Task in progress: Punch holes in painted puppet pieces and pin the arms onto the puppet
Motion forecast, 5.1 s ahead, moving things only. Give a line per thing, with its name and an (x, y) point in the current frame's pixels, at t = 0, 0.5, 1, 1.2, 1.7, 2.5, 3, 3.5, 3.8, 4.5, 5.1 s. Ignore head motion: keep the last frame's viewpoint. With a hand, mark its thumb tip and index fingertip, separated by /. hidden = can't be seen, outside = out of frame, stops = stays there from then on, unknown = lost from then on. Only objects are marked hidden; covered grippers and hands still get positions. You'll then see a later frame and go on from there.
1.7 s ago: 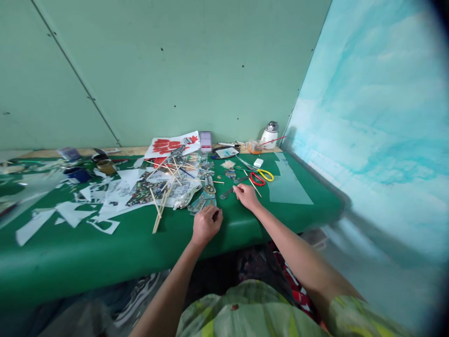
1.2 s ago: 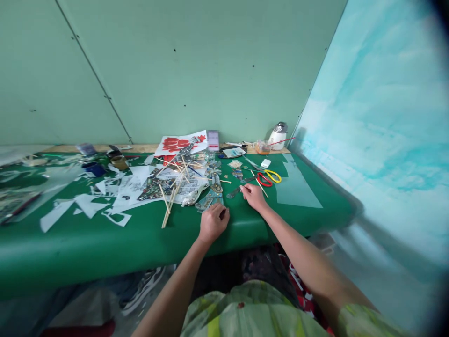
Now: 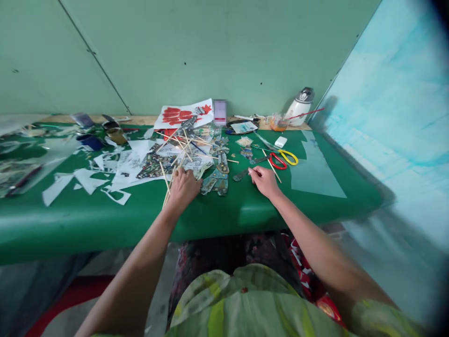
metal hole punch with white-wrapped handles: (197, 172) (219, 180) (239, 191) (238, 193) (231, 193) (235, 196) (234, 193) (234, 185) (235, 187) (219, 184) (218, 182)
grey painted puppet arm piece: (241, 175) (241, 175) (241, 175) (241, 175) (241, 175) (241, 175) (241, 175) (241, 175) (241, 175) (243, 174) (242, 166)
left hand: (202, 180)/(195, 176) (211, 184)/(216, 189) (237, 189)/(240, 204) (235, 188)/(238, 204) (227, 190)/(234, 200) (231, 188)/(242, 200) (228, 188)/(241, 196) (237, 199)/(228, 184) (234, 206)/(233, 202) (220, 193)/(215, 201) (224, 189)/(218, 201)
right hand: (250, 170)/(252, 179) (253, 172)/(251, 179) (245, 184)/(244, 193) (244, 188)/(244, 198) (251, 183)/(251, 188) (242, 187)/(242, 192) (240, 190)/(238, 190) (234, 183)/(236, 185) (229, 187)/(235, 191) (250, 166)/(247, 166) (246, 173)/(250, 170)

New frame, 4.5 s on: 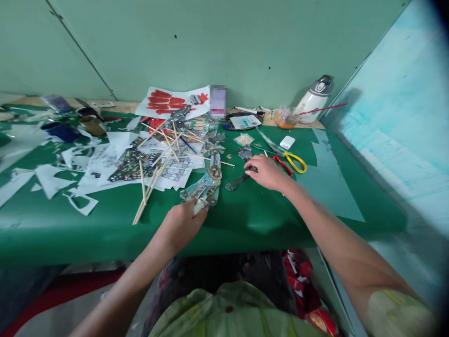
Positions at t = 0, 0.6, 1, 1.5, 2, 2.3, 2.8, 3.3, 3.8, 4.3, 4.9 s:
metal hole punch with white-wrapped handles: (205, 198) (202, 197) (224, 207) (225, 212) (227, 216) (228, 216) (225, 217) stops
grey painted puppet arm piece: (238, 182) (236, 173) (254, 167) (253, 171) (253, 175) (254, 176) (255, 178) (254, 177) (253, 180) stops
left hand: (206, 208)/(199, 218) (210, 206)/(201, 220) (232, 219)/(228, 233) (232, 227)/(232, 238) (234, 233)/(236, 242) (232, 235)/(230, 245) (231, 234)/(228, 244) (229, 235)/(227, 241) (227, 239)/(227, 243) (227, 239)/(227, 243) (226, 239)/(225, 247)
right hand: (246, 172)/(243, 172) (241, 183)/(247, 179) (246, 174)/(255, 177) (245, 175)/(255, 182) (243, 183)/(252, 190) (244, 187)/(249, 193) (242, 188)/(249, 194) (244, 187)/(251, 197) (243, 190)/(249, 202) stops

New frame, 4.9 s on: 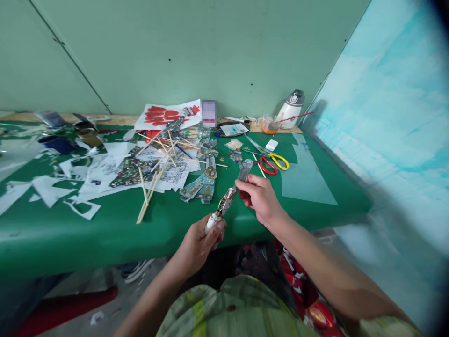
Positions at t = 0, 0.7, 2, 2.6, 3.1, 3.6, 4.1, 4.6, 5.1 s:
metal hole punch with white-wrapped handles: (222, 208) (221, 208) (224, 194) (221, 194) (222, 195) (225, 196) (220, 188) (221, 188) (224, 184)
grey painted puppet arm piece: (243, 173) (244, 175) (240, 183) (239, 182) (237, 181) (238, 180) (241, 177) (243, 179) (245, 180)
painted puppet body with blue legs: (205, 180) (205, 180) (205, 180) (201, 177) (200, 180) (201, 170) (188, 168) stops
left hand: (224, 222)/(223, 232) (222, 221)/(219, 234) (220, 201)/(214, 209) (219, 200)/(214, 207) (219, 201)/(214, 208) (219, 204)/(215, 207) (216, 195)/(213, 202) (220, 193)/(215, 196) (226, 191)/(217, 195)
right hand: (235, 181)/(242, 191) (237, 182)/(242, 192) (247, 183)/(245, 186) (209, 171)/(212, 169) (211, 174)/(202, 174) (204, 160)/(199, 159) (224, 159)/(219, 159) (243, 181)/(237, 178) (243, 182)/(239, 181)

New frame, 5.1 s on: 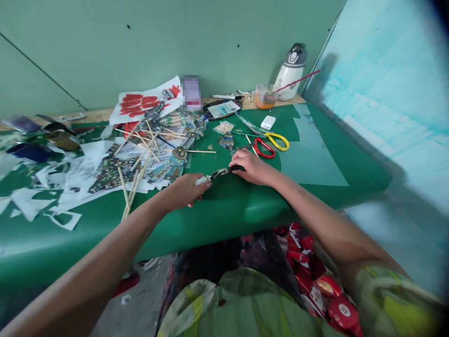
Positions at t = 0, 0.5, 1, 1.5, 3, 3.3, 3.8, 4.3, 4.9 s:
left hand: (213, 185)/(203, 191) (213, 185)/(203, 191) (213, 185)/(205, 191) (212, 186)/(205, 191) (211, 188)/(206, 193) (215, 191)/(207, 187) (210, 193)/(201, 185) (200, 195)/(198, 197) (200, 196)/(198, 199)
right hand: (234, 171)/(230, 170) (234, 171)/(230, 172) (233, 171)/(230, 172) (234, 171)/(231, 171) (210, 156)/(211, 159) stops

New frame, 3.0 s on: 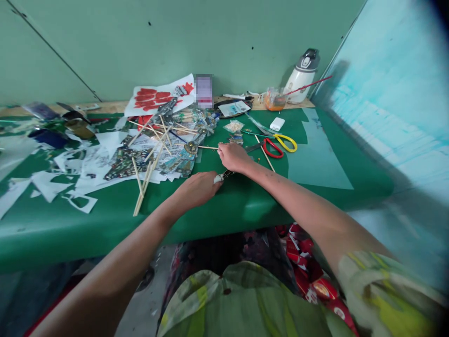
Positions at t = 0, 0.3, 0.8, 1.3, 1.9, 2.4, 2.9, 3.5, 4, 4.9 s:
metal hole punch with white-wrapped handles: (222, 177) (222, 178) (220, 179) (218, 181) (218, 181) (214, 186) (215, 183) (212, 188) (213, 185) (216, 179)
left hand: (220, 182)/(215, 187) (225, 185)/(216, 181) (219, 187)/(211, 179) (210, 188)/(208, 190) (210, 189)/(207, 192) (209, 189)/(209, 192) (209, 190)/(211, 192) (208, 190)/(212, 193) (208, 189)/(211, 191) (206, 188)/(208, 185)
right hand: (220, 152)/(220, 155) (222, 152)/(221, 154) (221, 151)/(221, 153) (220, 151)/(221, 154) (220, 151)/(221, 154) (208, 161)/(210, 163) (207, 152)/(208, 157) (204, 158)/(201, 147) (213, 150)/(208, 139) (239, 155)/(238, 168)

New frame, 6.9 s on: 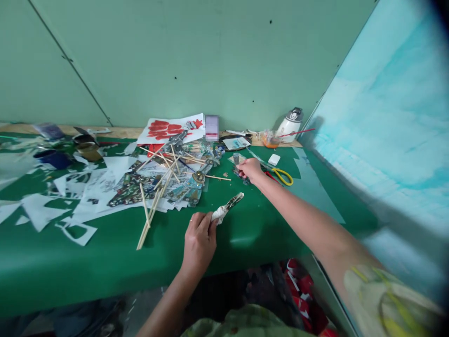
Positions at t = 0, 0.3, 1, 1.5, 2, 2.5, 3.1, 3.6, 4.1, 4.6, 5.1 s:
grey painted puppet arm piece: (255, 179) (255, 179) (258, 179) (259, 178) (259, 183) (255, 186) (254, 189) (253, 188) (253, 187) (251, 187) (249, 195)
right hand: (234, 167)/(237, 167) (241, 158)/(245, 161) (259, 184)/(259, 181) (254, 184)/(257, 184) (254, 185)/(256, 187) (248, 189)/(251, 190) (248, 192)/(251, 193) (248, 192)/(251, 193) (247, 193)/(250, 192) (246, 193)/(249, 193) (253, 193)/(256, 195)

